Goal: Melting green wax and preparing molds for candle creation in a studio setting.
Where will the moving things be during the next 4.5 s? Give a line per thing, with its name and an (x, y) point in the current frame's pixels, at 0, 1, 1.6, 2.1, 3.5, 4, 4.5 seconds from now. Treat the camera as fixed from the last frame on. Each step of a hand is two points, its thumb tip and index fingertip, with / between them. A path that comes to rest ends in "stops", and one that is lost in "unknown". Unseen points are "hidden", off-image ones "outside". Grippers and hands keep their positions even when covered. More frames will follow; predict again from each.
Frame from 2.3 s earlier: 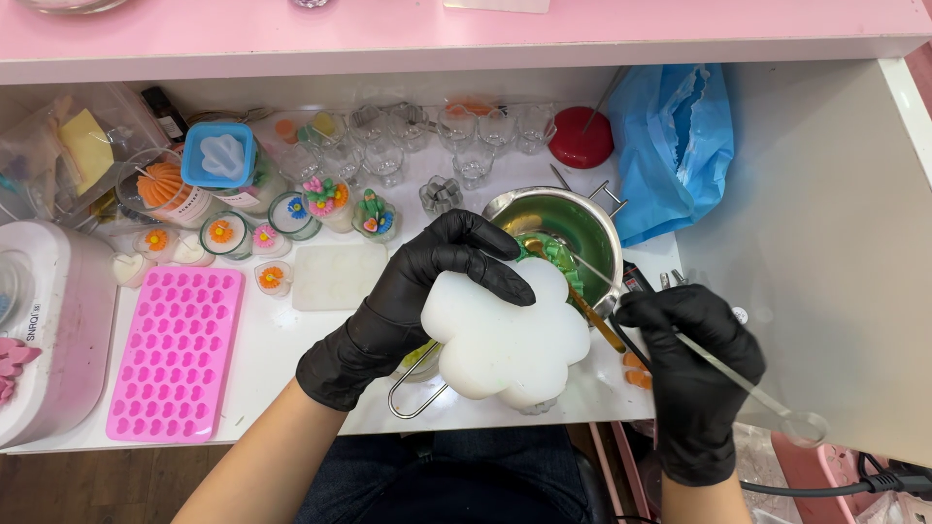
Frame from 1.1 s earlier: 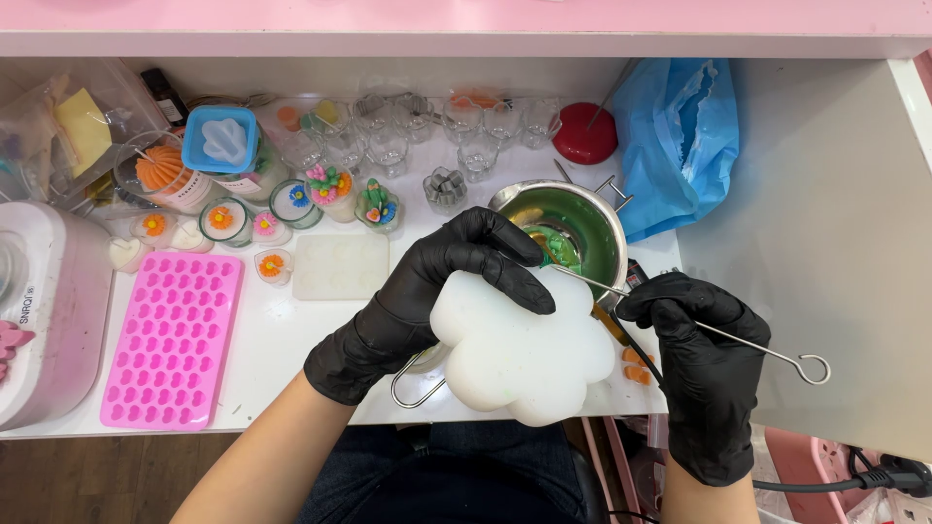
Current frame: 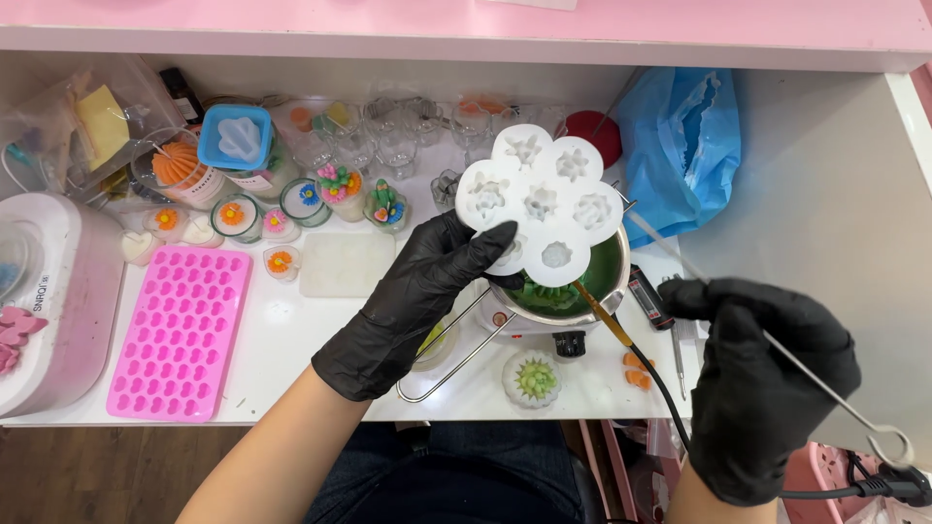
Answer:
white flower-shaped silicone mold: (539, 204) (561, 198) (557, 198) (553, 198) (546, 200) (481, 194) (502, 201)
long silver rod with loop end: (765, 335) (724, 401) (722, 382) (717, 399) (700, 401) (718, 302) (746, 315)
left hand: (507, 238)/(525, 216) (504, 211)/(533, 194) (495, 208)/(526, 202) (491, 211)/(523, 204) (491, 213)/(519, 204) (443, 224)/(457, 205) (458, 226)/(480, 203)
right hand: (731, 300)/(727, 299) (641, 337)/(640, 326) (624, 296)/(622, 294) (627, 329)/(647, 323) (638, 355)/(626, 336) (666, 295)/(658, 283) (729, 306)/(706, 301)

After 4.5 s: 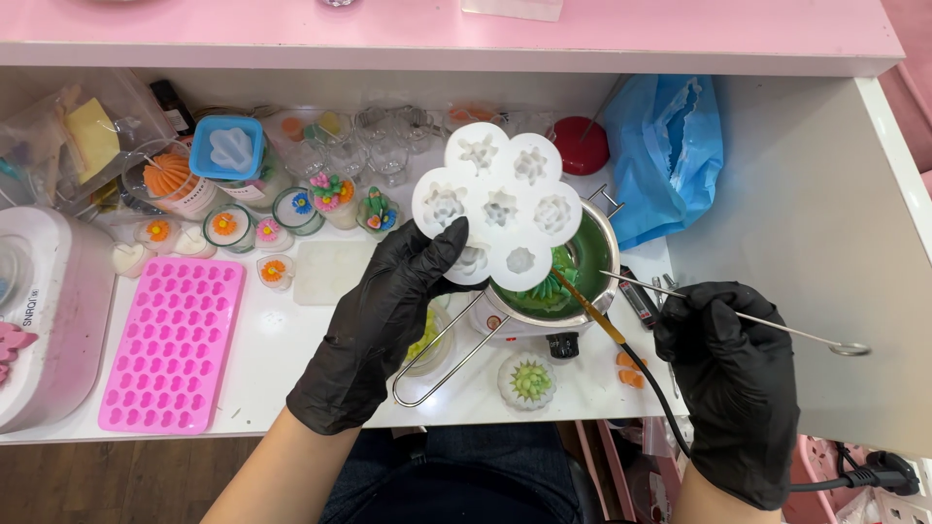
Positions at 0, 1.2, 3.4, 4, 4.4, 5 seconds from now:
white flower-shaped silicone mold: (497, 207) (581, 281) (314, 364) stops
long silver rod with loop end: (735, 313) (716, 321) hidden hidden hidden hidden
long gold stirring spoon: (581, 300) (581, 300) (581, 300) (581, 300) (581, 300) (583, 233)
left hand: (454, 231)/(475, 208) (528, 305)/(549, 289) (289, 362)/(277, 333) (275, 355)/(259, 328) (277, 356)/(263, 326) (281, 356)/(266, 326)
right hand: (718, 305)/(696, 300) (684, 285)/(682, 255) unknown

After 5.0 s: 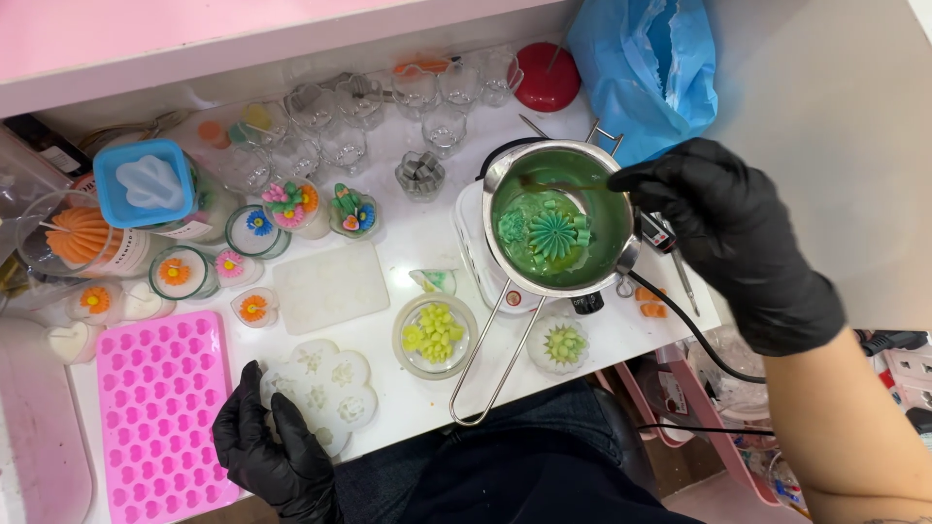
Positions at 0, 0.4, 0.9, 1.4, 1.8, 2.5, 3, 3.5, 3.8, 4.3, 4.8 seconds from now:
long gold stirring spoon: (582, 183) (605, 261) (580, 263) (576, 239) (577, 257) (585, 281) (611, 243) (618, 242) (612, 245) (614, 245) (635, 227)
right hand: (649, 201)/(634, 179) (655, 260)/(644, 232) (631, 276)/(618, 245) (618, 266)/(602, 240) (616, 254)/(620, 234) (619, 285)/(626, 263) (659, 241)/(652, 227) (665, 222)/(662, 216) (654, 223)/(653, 218) (636, 227)/(645, 219) (665, 211)/(670, 206)

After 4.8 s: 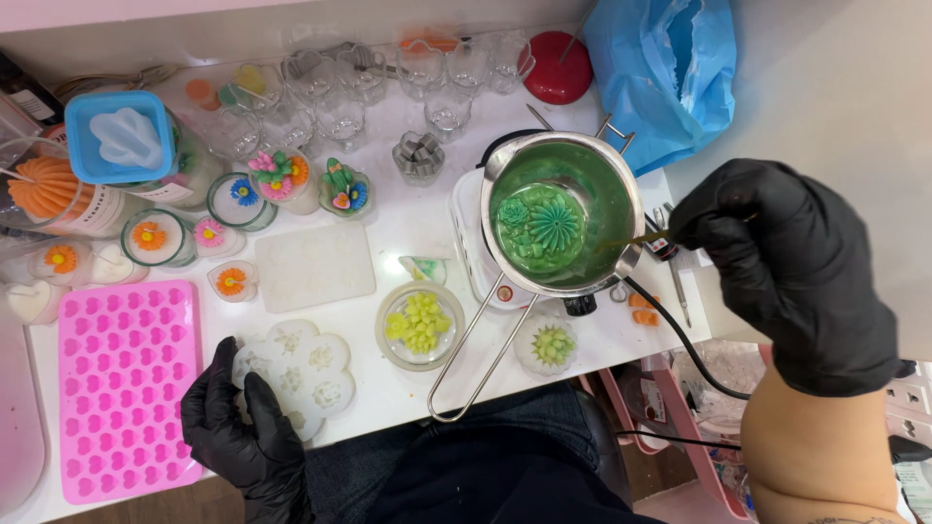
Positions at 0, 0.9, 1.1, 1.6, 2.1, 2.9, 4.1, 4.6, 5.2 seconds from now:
long gold stirring spoon: (648, 237) (649, 232) (625, 240) (657, 236) (645, 235) (646, 208) (665, 192) (661, 199) (661, 199)
right hand: (680, 223)/(687, 219) (678, 213)/(689, 210) (671, 209)/(681, 201) (694, 200)/(703, 205) (680, 205)/(692, 204) (662, 205)/(669, 205) (750, 153)/(712, 176) (744, 157)/(709, 181) (747, 161)/(716, 186)

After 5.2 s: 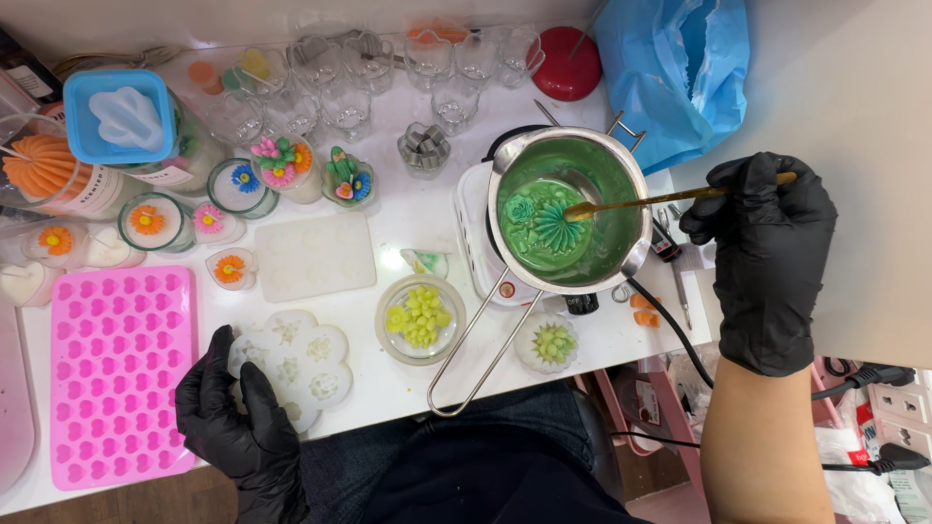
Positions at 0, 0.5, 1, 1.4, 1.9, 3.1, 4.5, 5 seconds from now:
long gold stirring spoon: (674, 196) (666, 234) (641, 232) (686, 202) (679, 210) (675, 218) (663, 243) (652, 240)
right hand: (765, 161)/(731, 185) (730, 199)/(709, 211) (720, 199)/(688, 212) (782, 178)/(745, 194) (765, 186)/(739, 190) (766, 195)/(738, 204) (689, 246)/(716, 235) (690, 244)/(709, 234)

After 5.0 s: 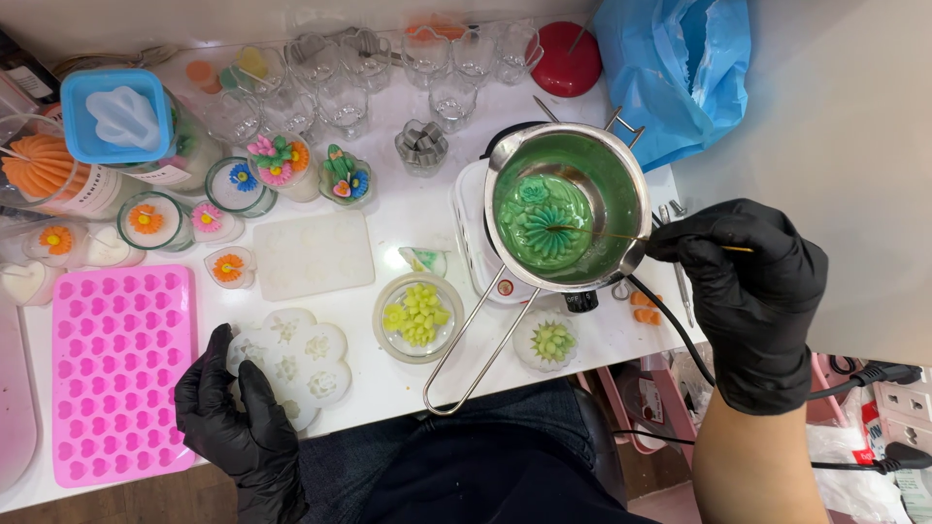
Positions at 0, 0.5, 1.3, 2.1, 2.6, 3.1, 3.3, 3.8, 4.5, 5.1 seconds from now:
long gold stirring spoon: (648, 239) (647, 238) (670, 191) (651, 189) (627, 237) (642, 240) (635, 234) (634, 233) (634, 224) (614, 223)
right hand: (686, 242)/(705, 232) (684, 242)/(706, 225) (728, 186)/(734, 187) (718, 173)/(703, 185) (670, 240)/(675, 237) (686, 247)/(705, 233) (668, 243)/(689, 237) (653, 243)/(677, 237) (656, 223)/(674, 218) (648, 233)/(631, 218)

